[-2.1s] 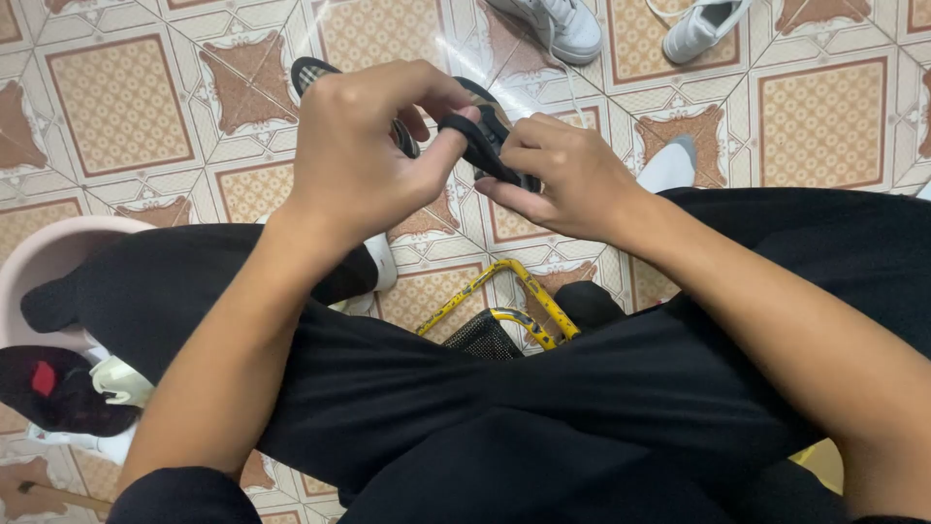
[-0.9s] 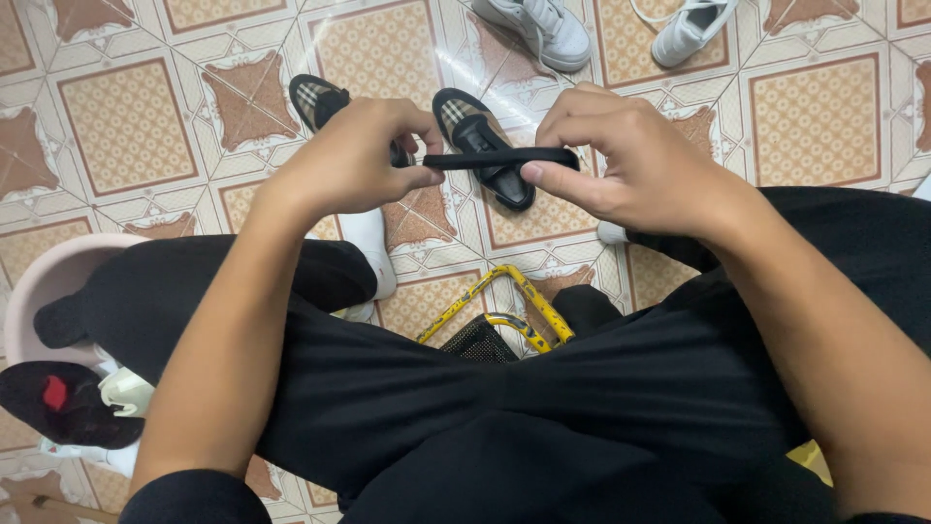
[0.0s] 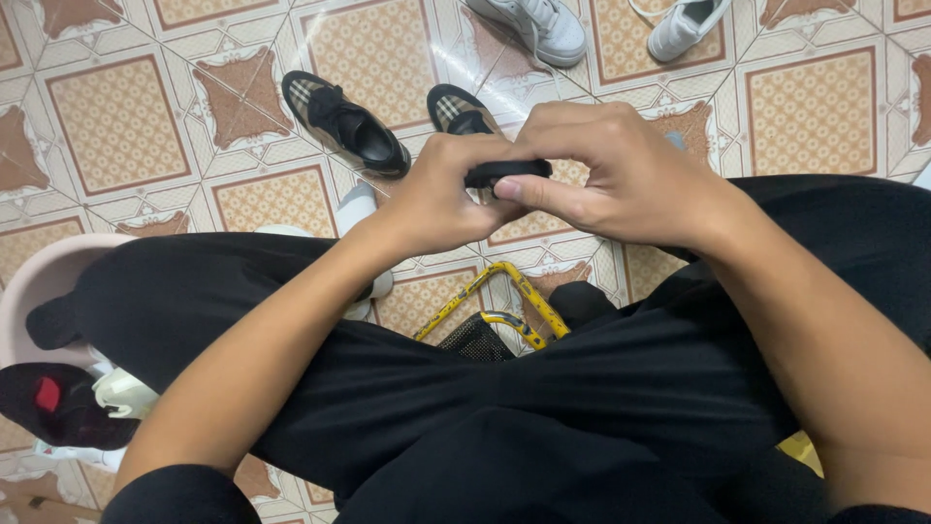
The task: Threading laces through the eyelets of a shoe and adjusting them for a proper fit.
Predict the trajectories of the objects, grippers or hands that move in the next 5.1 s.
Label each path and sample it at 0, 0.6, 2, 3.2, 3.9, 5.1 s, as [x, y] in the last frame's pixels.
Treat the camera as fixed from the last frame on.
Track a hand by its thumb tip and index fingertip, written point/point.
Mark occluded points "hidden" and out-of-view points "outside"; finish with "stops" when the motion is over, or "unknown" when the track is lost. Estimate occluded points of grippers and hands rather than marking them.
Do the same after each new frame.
black shoelace: [505, 170] [501, 146] [496, 160] [498, 172] [504, 167] [539, 132]
left hand: [526, 206]/[536, 178] [525, 197]/[519, 175] [525, 200]/[519, 178] [534, 212]/[532, 188] [527, 202]/[523, 192] [531, 174]/[520, 188]
right hand: [511, 194]/[491, 168] [514, 161]/[507, 146] [496, 176]/[485, 160] [498, 190]/[486, 169] [505, 186]/[496, 173] [578, 110]/[582, 108]

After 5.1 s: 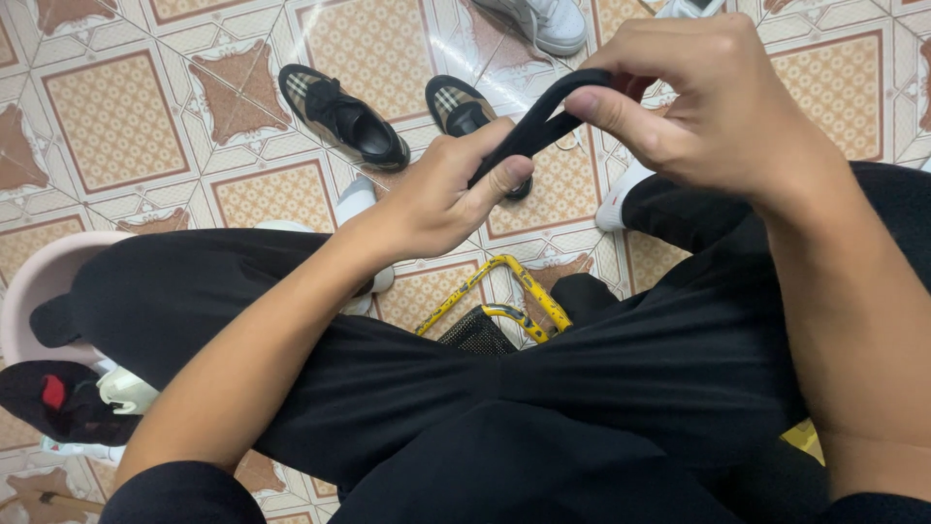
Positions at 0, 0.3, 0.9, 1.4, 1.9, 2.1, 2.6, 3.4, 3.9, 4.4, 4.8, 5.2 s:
black shoelace: [538, 122] [542, 118] [555, 121] [564, 122] [557, 129] [557, 127] [540, 142] [532, 157] [532, 153] [532, 153] [522, 146] [520, 128]
left hand: [530, 165]/[520, 180] [519, 158]/[521, 186] [522, 167]/[535, 183] [516, 149]/[512, 207] [541, 187]/[529, 180] [538, 176]/[526, 182] [542, 193]/[547, 180] [544, 181]/[526, 208] [536, 169]/[521, 199] [515, 150]/[500, 190] [507, 143]/[511, 173] [499, 136]/[509, 164]
right hand: [578, 99]/[582, 96] [590, 92]/[592, 79] [597, 91]/[598, 88] [597, 90]/[597, 87] [597, 95]/[602, 90] [598, 95]/[600, 89] [577, 124]/[579, 125] [561, 153]/[565, 136] [572, 158]/[580, 144] [555, 176]/[564, 161] [524, 180]/[541, 177] [534, 150]/[559, 170]

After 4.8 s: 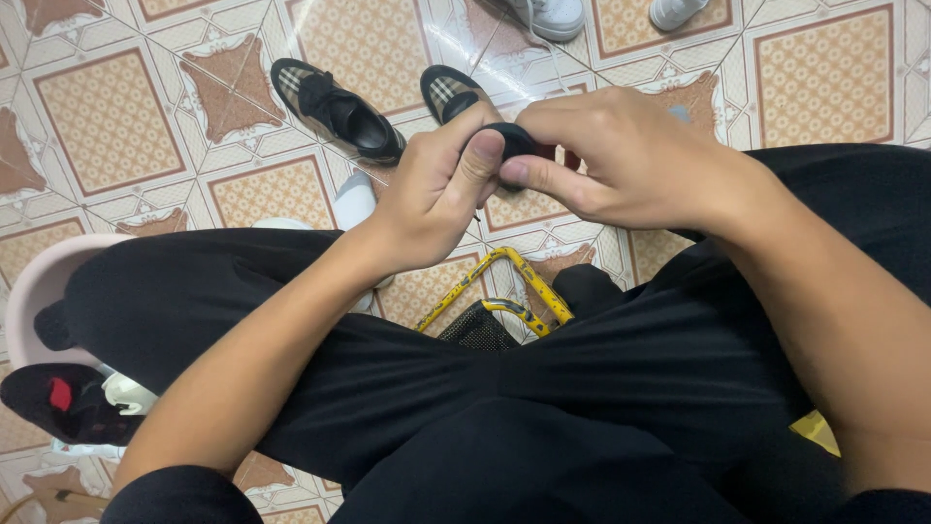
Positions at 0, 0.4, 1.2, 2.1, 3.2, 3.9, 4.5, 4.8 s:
black shoelace: [515, 140] [512, 122] [550, 110] [523, 109] [486, 106] [488, 110] [497, 119] [493, 123]
left hand: [497, 138]/[504, 168] [490, 130]/[501, 159] [515, 144]/[507, 186] [486, 117]/[487, 140] [492, 113]/[519, 95] [481, 111]/[513, 84] [478, 104]/[497, 50] [496, 117]/[522, 97]
right hand: [518, 174]/[535, 170] [527, 144]/[553, 163] [590, 95]/[600, 102] [568, 115]/[583, 132] [493, 141]/[493, 131] [485, 143]/[485, 162] [483, 142]/[467, 160] [486, 134]/[476, 167]

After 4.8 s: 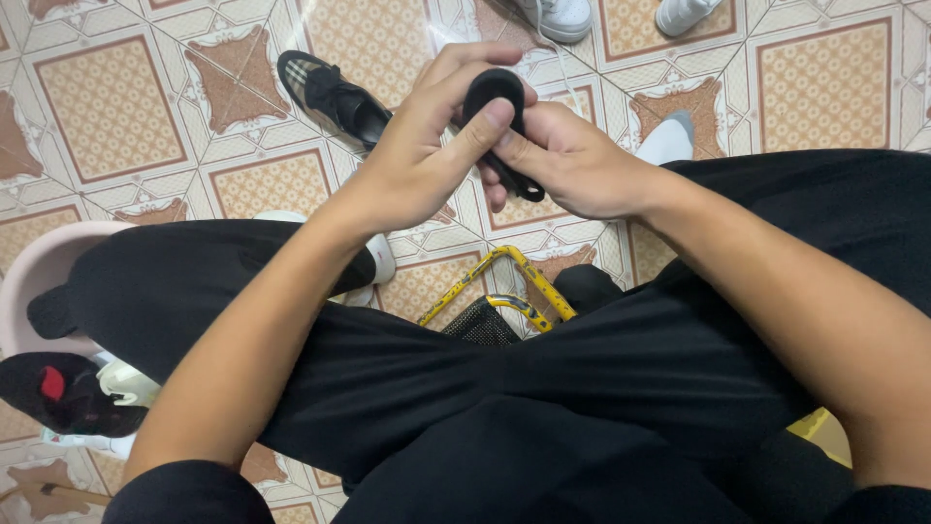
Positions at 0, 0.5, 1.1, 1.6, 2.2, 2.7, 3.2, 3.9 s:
black shoelace: [500, 119] [497, 128] [498, 119] [490, 118] [500, 122] [502, 123] [512, 136] [494, 125]
left hand: [505, 112]/[529, 95] [494, 102]/[515, 125] [478, 87]/[513, 111] [468, 84]/[502, 103] [492, 98]/[526, 88] [490, 94]/[519, 92] [496, 105]/[532, 82] [473, 89]/[517, 67]
right hand: [493, 130]/[481, 164] [487, 161]/[475, 162] [487, 138]/[471, 154] [485, 126]/[469, 149] [488, 162]/[478, 150] [489, 152]/[471, 132] [483, 163]/[486, 170] [494, 119]/[475, 149]

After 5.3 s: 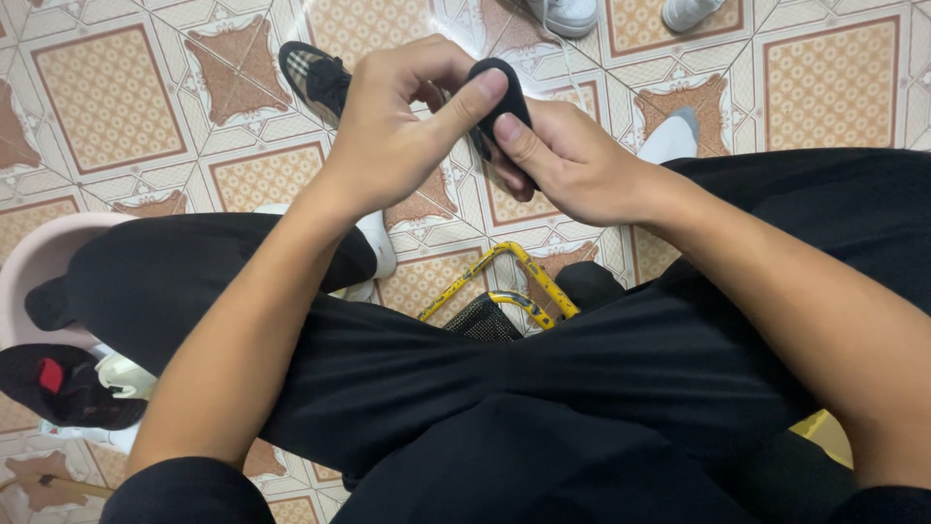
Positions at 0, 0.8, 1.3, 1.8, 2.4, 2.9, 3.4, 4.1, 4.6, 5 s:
black shoelace: [503, 112] [498, 112] [498, 113] [503, 114] [500, 118] [499, 119] [495, 118] [491, 125] stops
left hand: [498, 90]/[489, 110] [462, 63]/[476, 75] [474, 97]/[481, 97] [475, 144]/[493, 78] [480, 129]/[495, 83] [473, 125]/[480, 107] [469, 132]/[488, 83] [470, 129]/[481, 104] [468, 147]/[463, 131] [457, 165]/[468, 141]
right hand: [499, 123]/[507, 169] [503, 122]/[509, 171] [498, 126]/[507, 175] [502, 135]/[510, 182] [504, 124]/[486, 165] [509, 122]/[485, 154] [502, 120]/[478, 153] [483, 159]/[489, 159] [479, 158]/[487, 170] [481, 156]/[476, 173]

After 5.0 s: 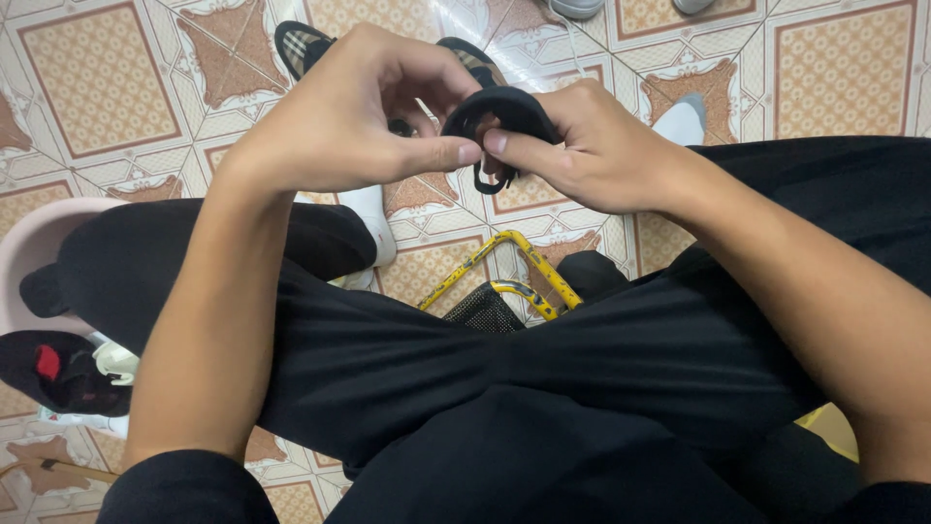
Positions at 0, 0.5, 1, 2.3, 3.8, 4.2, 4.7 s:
black shoelace: [503, 119] [502, 116] [502, 116] [513, 117] [530, 125] [534, 118] [530, 128]
left hand: [468, 156]/[480, 131] [491, 143]/[486, 118] [479, 143]/[479, 111] [493, 128]/[495, 102] [547, 144]/[555, 113] [549, 135]/[549, 108] [525, 110]/[517, 118]
right hand: [493, 147]/[486, 165] [489, 139]/[493, 163] [491, 147]/[502, 165] [496, 149]/[505, 163] [490, 169]/[475, 136] [500, 162]/[492, 153] [494, 152]/[493, 172]

